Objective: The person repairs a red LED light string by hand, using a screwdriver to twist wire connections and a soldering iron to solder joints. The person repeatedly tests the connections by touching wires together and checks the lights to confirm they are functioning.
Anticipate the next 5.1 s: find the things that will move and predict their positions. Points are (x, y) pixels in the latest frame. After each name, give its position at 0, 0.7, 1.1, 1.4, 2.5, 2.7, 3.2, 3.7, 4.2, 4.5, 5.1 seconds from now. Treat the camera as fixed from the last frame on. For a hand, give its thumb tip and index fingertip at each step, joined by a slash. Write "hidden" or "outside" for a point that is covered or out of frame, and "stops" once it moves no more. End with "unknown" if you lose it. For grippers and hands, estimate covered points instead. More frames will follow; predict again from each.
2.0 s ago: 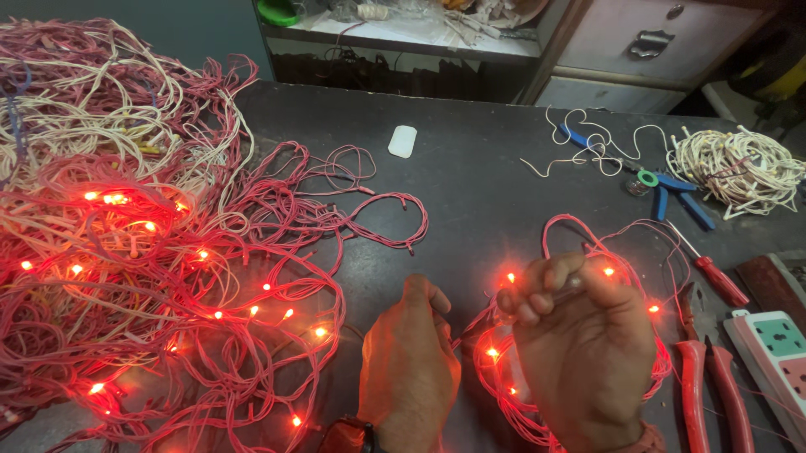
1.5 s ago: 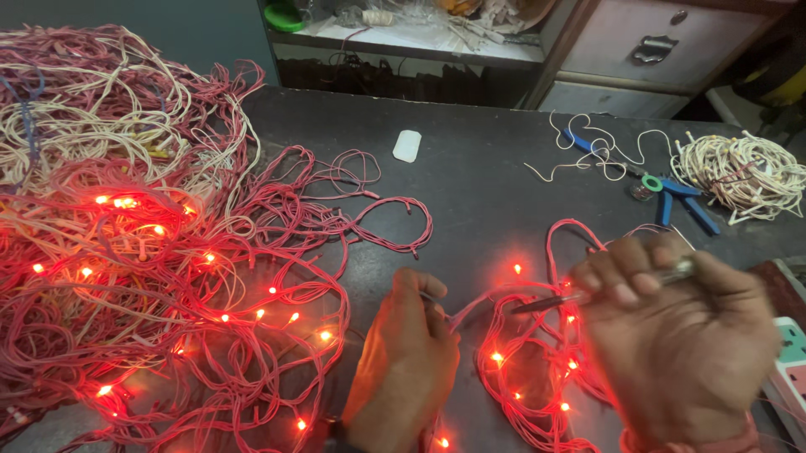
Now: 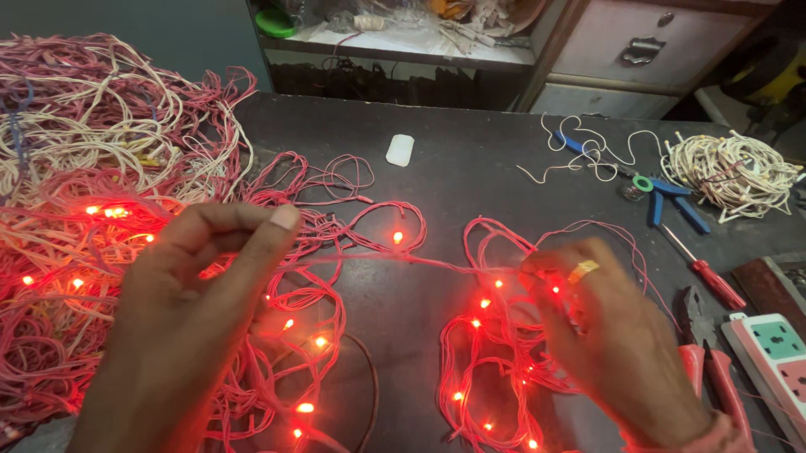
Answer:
red LED light string: (403, 258) (435, 288) (426, 314) (436, 322) (429, 351) (435, 347) (448, 344) (451, 350) (451, 356) stops
clear-handled tester screwdriver: hidden hidden hidden hidden (493, 347) (487, 347) (587, 299) (519, 310) (511, 314) stops
left hand: (282, 232)/(276, 234) (406, 304)/(411, 280) (391, 331)/(392, 322) (409, 342)/(409, 343) (420, 323)/(419, 321) (422, 326)/(417, 323) (426, 328)/(418, 325) (427, 333)/(416, 331) (429, 339)/(417, 337) stops
right hand: (534, 294)/(523, 263) (484, 324)/(506, 254) (520, 342)/(525, 267) (525, 331)/(533, 247) (454, 354)/(457, 331) (454, 358)/(465, 333) (661, 265)/(604, 283) (596, 276)/(558, 295) (590, 279)/(550, 300) stops

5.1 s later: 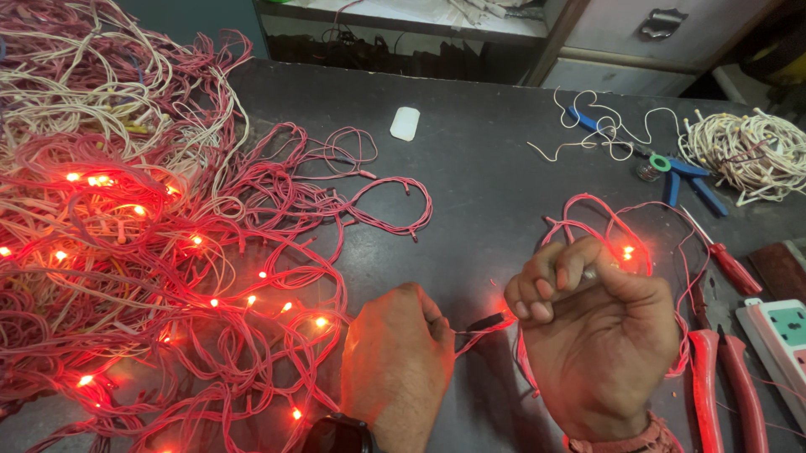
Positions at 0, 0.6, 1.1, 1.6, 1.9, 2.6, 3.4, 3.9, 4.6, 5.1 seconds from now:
clear-handled tester screwdriver: (531, 302) (531, 302) (529, 301) (533, 301) (531, 302) (528, 303) (528, 302) (530, 302) (522, 294) (560, 280)
right hand: (623, 267)/(577, 286) (615, 269)/(571, 289) (614, 266)/(568, 285) (622, 259)/(578, 284) (621, 268)/(573, 288) (615, 267)/(569, 287) (616, 266)/(571, 289) (616, 267)/(569, 287) (597, 256)/(540, 268) (658, 251)/(594, 262)

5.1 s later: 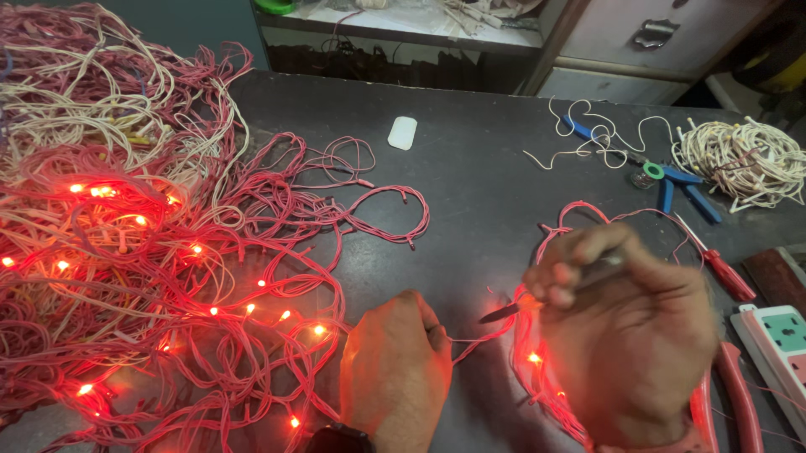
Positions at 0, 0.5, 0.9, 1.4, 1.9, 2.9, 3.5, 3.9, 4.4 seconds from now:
red LED light string: (465, 346) (487, 341) (457, 297) (433, 257) (453, 264) (436, 279) (484, 306) (482, 309) (460, 370)
clear-handled tester screwdriver: (554, 287) (649, 262) (707, 273) (618, 302) (548, 326) (541, 332) (569, 332) (576, 331) (540, 327)
left hand: (437, 332)/(426, 329) (484, 363)/(469, 336) (422, 333)/(410, 324) (350, 307)/(324, 288) (401, 295)/(381, 213) (334, 274)/(277, 205) (472, 355)/(475, 297) (451, 307)/(440, 305) (445, 356)/(429, 357)
right hand: (650, 258)/(588, 269) (776, 214)/(711, 244) (797, 201)/(748, 241) (544, 324)/(526, 298) (504, 333)/(496, 314) (493, 340)/(476, 310) (517, 340)/(490, 320) (513, 333)/(496, 319) (510, 350)/(502, 319)

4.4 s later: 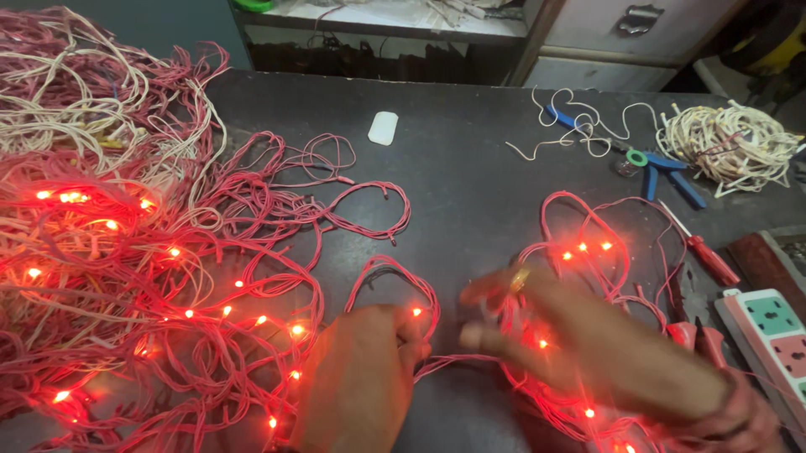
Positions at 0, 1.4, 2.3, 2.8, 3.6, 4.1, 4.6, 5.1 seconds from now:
red LED light string: (441, 360) (437, 363) (443, 348) (443, 347) (444, 346) (445, 344) (449, 333) (453, 342)
clear-handled tester screwdriver: (516, 315) (489, 325) (498, 317) (497, 316) (496, 314) (495, 311) (569, 274) (564, 313)
left hand: (426, 347)/(410, 348) (407, 352)/(414, 344) (422, 326)/(416, 322) (425, 327)/(415, 323) (424, 327)/(418, 321) (424, 323)/(416, 318) (436, 311)/(422, 313) (416, 259)/(414, 254)
right hand: (487, 337)/(480, 308) (561, 281)/(525, 311) (583, 275)/(543, 301) (580, 276)/(540, 301) (570, 268)/(534, 292) (561, 264)/(525, 289) (524, 273)/(521, 272) (495, 323)/(491, 312)

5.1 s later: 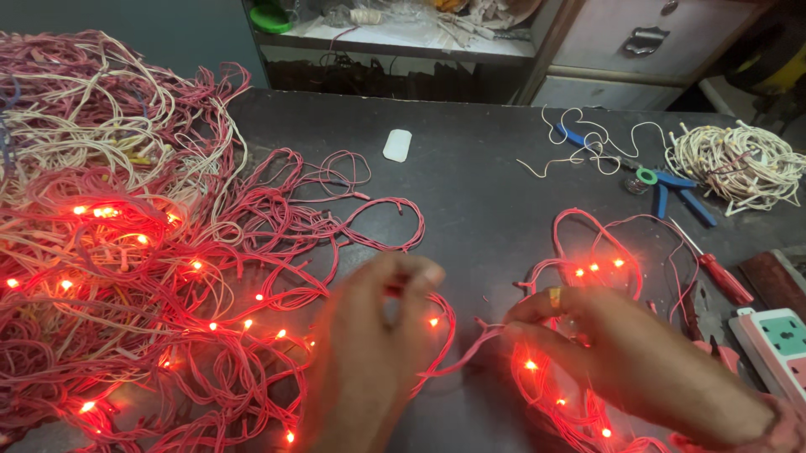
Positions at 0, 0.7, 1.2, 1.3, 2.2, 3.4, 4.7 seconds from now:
red LED light string: (463, 356) (461, 324) (419, 306) (405, 338) (446, 381) (423, 356) (447, 357)
clear-handled tester screwdriver: (573, 330) (651, 281) (649, 301) (635, 310) (622, 292) (489, 358) (566, 298)
left hand: (428, 273)/(426, 268) (419, 375)/(390, 360) (229, 400)/(222, 378) (201, 397)/(189, 379) (421, 366)/(409, 359) (410, 342)/(411, 333) (418, 356)/(415, 348)
right hand: (505, 338)/(500, 327) (589, 283)/(581, 278) (594, 305)/(584, 299) (580, 320)/(578, 316) (579, 292)/(584, 284) (463, 359)/(456, 357) (651, 251)/(590, 266)

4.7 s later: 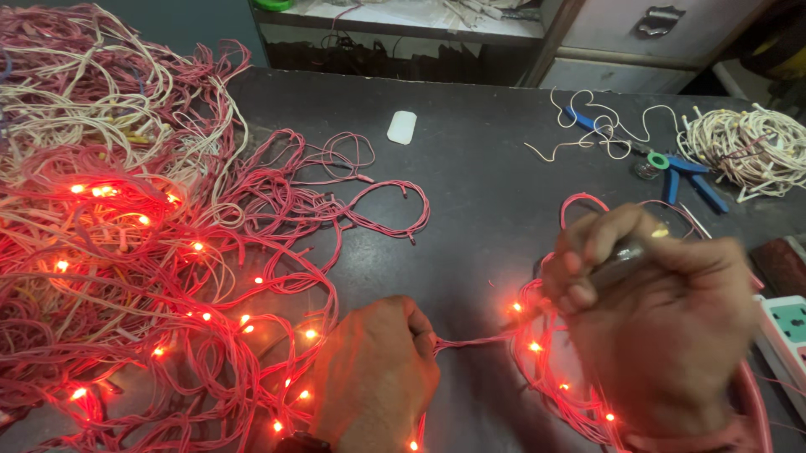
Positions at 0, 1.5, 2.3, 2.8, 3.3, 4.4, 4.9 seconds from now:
red LED light string: (451, 344) (449, 346) (453, 347) (448, 289) (457, 281) (463, 286) (466, 272)
clear-handled tester screwdriver: (579, 284) (513, 311) (510, 305) (518, 306) (524, 306) (556, 288) (560, 291)
left hand: (422, 342)/(419, 334) (423, 341)/(422, 336) (428, 336)/(424, 333) (439, 282)/(431, 275) (452, 318)/(434, 296) (465, 295)/(461, 274) (463, 276)/(457, 259)
right hand: (673, 235)/(606, 251) (593, 269)/(546, 296) (575, 261)/(526, 281) (476, 289)/(474, 277) (473, 303)/(464, 292) (490, 283)/(486, 274) (523, 285)/(536, 294)

